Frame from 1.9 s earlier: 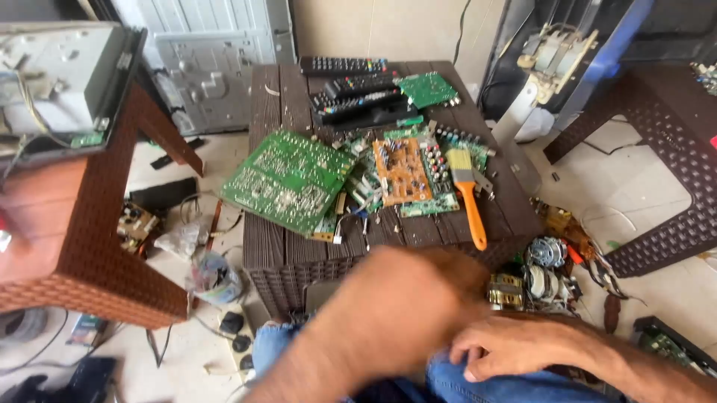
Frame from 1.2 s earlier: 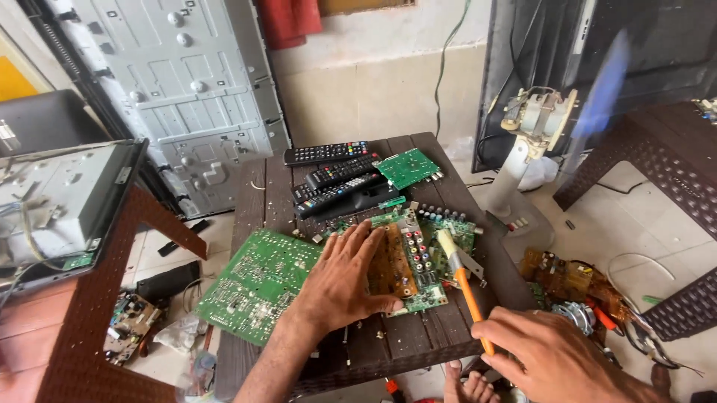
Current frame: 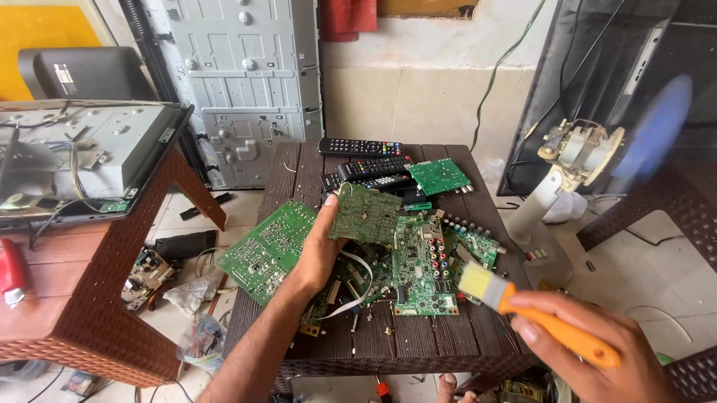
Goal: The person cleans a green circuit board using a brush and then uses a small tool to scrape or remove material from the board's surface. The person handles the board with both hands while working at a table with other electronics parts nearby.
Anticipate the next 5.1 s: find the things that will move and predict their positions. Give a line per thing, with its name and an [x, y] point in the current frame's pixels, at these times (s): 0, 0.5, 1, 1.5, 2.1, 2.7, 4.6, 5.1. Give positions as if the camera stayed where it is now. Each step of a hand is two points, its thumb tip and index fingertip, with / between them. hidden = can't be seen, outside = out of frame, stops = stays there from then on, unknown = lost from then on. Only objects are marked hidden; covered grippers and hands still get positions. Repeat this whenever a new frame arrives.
orange-handled paintbrush: [532, 313] [481, 305] [458, 260] [458, 292] [458, 290] [470, 301] hidden hidden
small orange-and-green circuit board: [365, 215] [386, 235] [386, 236] [387, 239] [385, 239] [385, 239] [376, 243] [378, 237]
left hand: [326, 201]/[336, 190] [365, 224]/[360, 214] [364, 228]/[361, 217] [367, 228]/[370, 215] [366, 230]/[369, 215] [365, 230]/[367, 217] [352, 227]/[366, 217] [359, 228]/[367, 218]
right hand: [526, 330]/[513, 304] [451, 323]/[451, 331] [444, 280]/[436, 255] [451, 307]/[439, 309] [450, 303]/[439, 303] [462, 305]/[454, 319] unknown

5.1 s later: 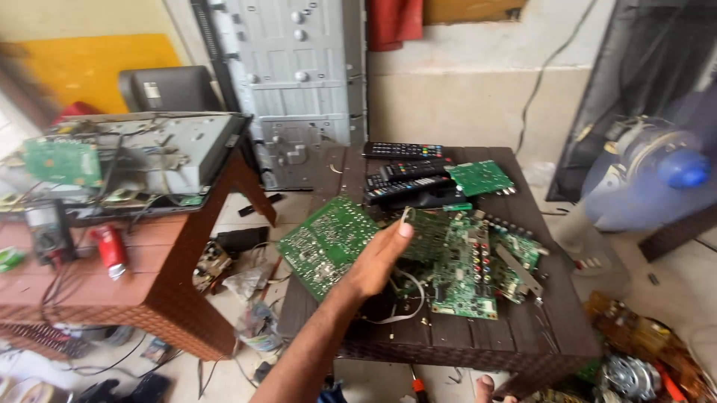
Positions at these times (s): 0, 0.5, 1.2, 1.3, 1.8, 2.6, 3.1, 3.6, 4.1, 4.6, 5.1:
orange-handled paintbrush: hidden [539, 395] [505, 243] [490, 286] [483, 260] [504, 296] [520, 322] [539, 324] [596, 285] [575, 289] [570, 291]
small orange-and-green circuit board: [423, 235] [425, 241] [435, 237] [431, 239] [428, 239] [427, 239] [428, 240] [427, 238] [410, 210] [410, 224] [410, 224]
left hand: [406, 226]/[412, 218] [408, 234]/[404, 223] [424, 221]/[414, 223] [423, 221]/[415, 222] [411, 227]/[424, 232] [410, 224]/[411, 225] [416, 222]/[415, 224] [416, 223]/[414, 221] [392, 221]/[406, 200] [408, 219]/[372, 185] [525, 332]/[495, 252]

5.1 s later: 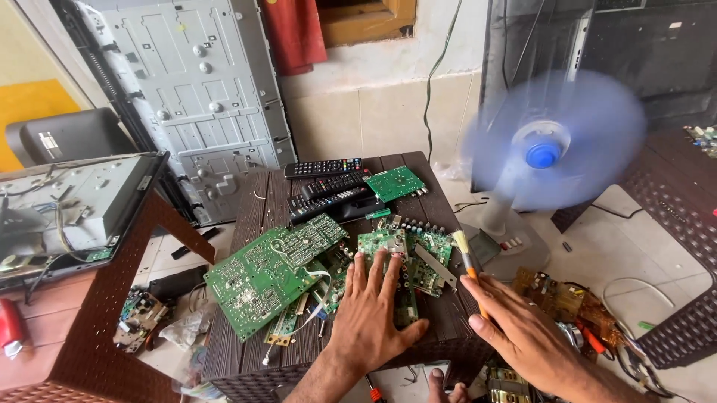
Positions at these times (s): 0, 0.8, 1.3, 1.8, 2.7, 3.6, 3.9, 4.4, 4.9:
orange-handled paintbrush: [472, 273] [430, 286] [381, 306] stops
long green circuit board with RCA jacks: [384, 263] [324, 217] [315, 225] [325, 227] [317, 236] [300, 235] stops
square green circuit board with tan stripe: [426, 255] [426, 255] [426, 255] [426, 255] [426, 255] [437, 247] [442, 245] [393, 185] [363, 219]
flat metal scraper blade: [436, 265] [436, 265] [435, 262] [449, 257] [452, 261] [495, 245] [488, 253] [484, 258] [467, 238]
left hand: [428, 319]/[396, 251] [267, 219]/[298, 195] [263, 211]/[298, 201] [261, 211]/[304, 203] [292, 212]/[283, 200] [451, 304]/[443, 216] [445, 294]/[447, 215] [360, 183]/[366, 145] [300, 187]/[325, 204]
right hand: [472, 322]/[466, 274] [433, 338]/[419, 290] [439, 291]/[454, 289] [438, 278]/[461, 289] [451, 278]/[461, 281] [507, 259]/[496, 249] [502, 272]/[495, 261] [498, 272]/[494, 266] [477, 250]/[459, 245]

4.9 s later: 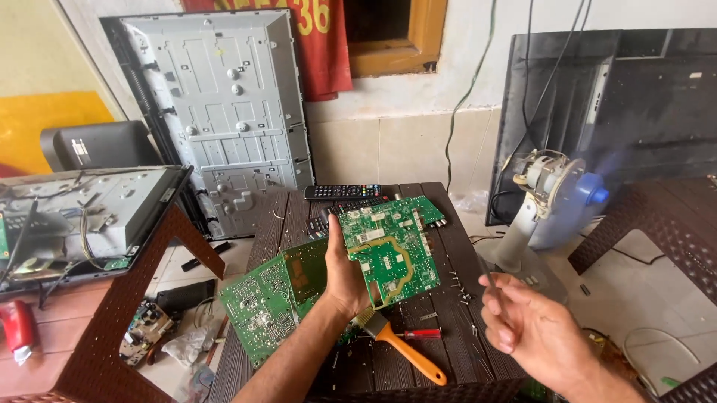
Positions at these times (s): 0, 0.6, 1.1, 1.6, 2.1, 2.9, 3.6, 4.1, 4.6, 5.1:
square green circuit board with tan stripe: [388, 253] [391, 268] [392, 271] [390, 269] [391, 271] [402, 283] stops
flat metal scraper blade: [488, 279] [432, 236] [433, 246] [432, 254] [404, 267] [409, 262] [407, 263] [407, 264] [405, 267] [410, 262]
left hand: [327, 217]/[346, 233] [347, 225]/[366, 231] [354, 223]/[408, 237] [353, 224]/[399, 220] [362, 229]/[398, 220] [380, 239]/[411, 231] [389, 226]/[399, 238] [387, 226]/[398, 238] [371, 235]/[413, 234] [371, 236]/[413, 235]
right hand: [500, 293]/[482, 286] [434, 247]/[427, 246] [437, 260]/[432, 260] [434, 262]/[430, 265] [407, 271]/[407, 270] [417, 262]/[415, 258] [416, 265]/[413, 263] [417, 265]/[413, 264] [415, 267]/[413, 268] [421, 264]/[419, 264]

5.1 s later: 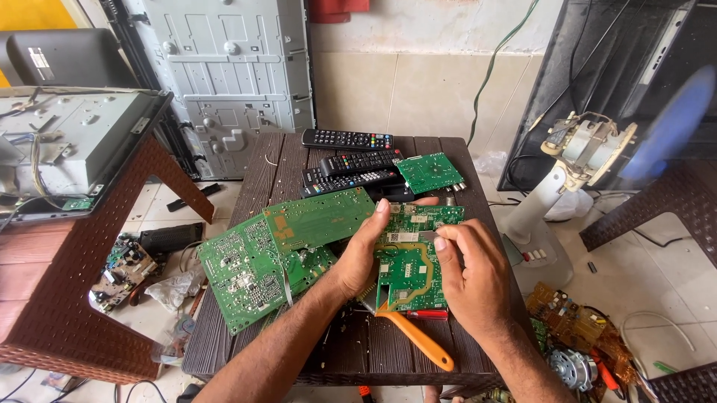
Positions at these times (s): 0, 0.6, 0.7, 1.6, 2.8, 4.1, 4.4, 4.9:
square green circuit board with tan stripe: [414, 257] [415, 258] [415, 259] [412, 233] stops
flat metal scraper blade: [428, 235] [428, 237] [428, 238] [461, 223] [435, 240] [430, 245] stops
left hand: [386, 201]/[436, 202] [387, 202]/[436, 203] [387, 201]/[435, 203] [368, 184]/[410, 172] [386, 183]/[416, 185] [389, 186]/[415, 193] stops
right hand: [442, 239]/[438, 238] [441, 241]/[439, 241] [440, 241]/[438, 241] [467, 227]/[468, 224] [445, 239]/[436, 234] [442, 245]/[433, 239] stops

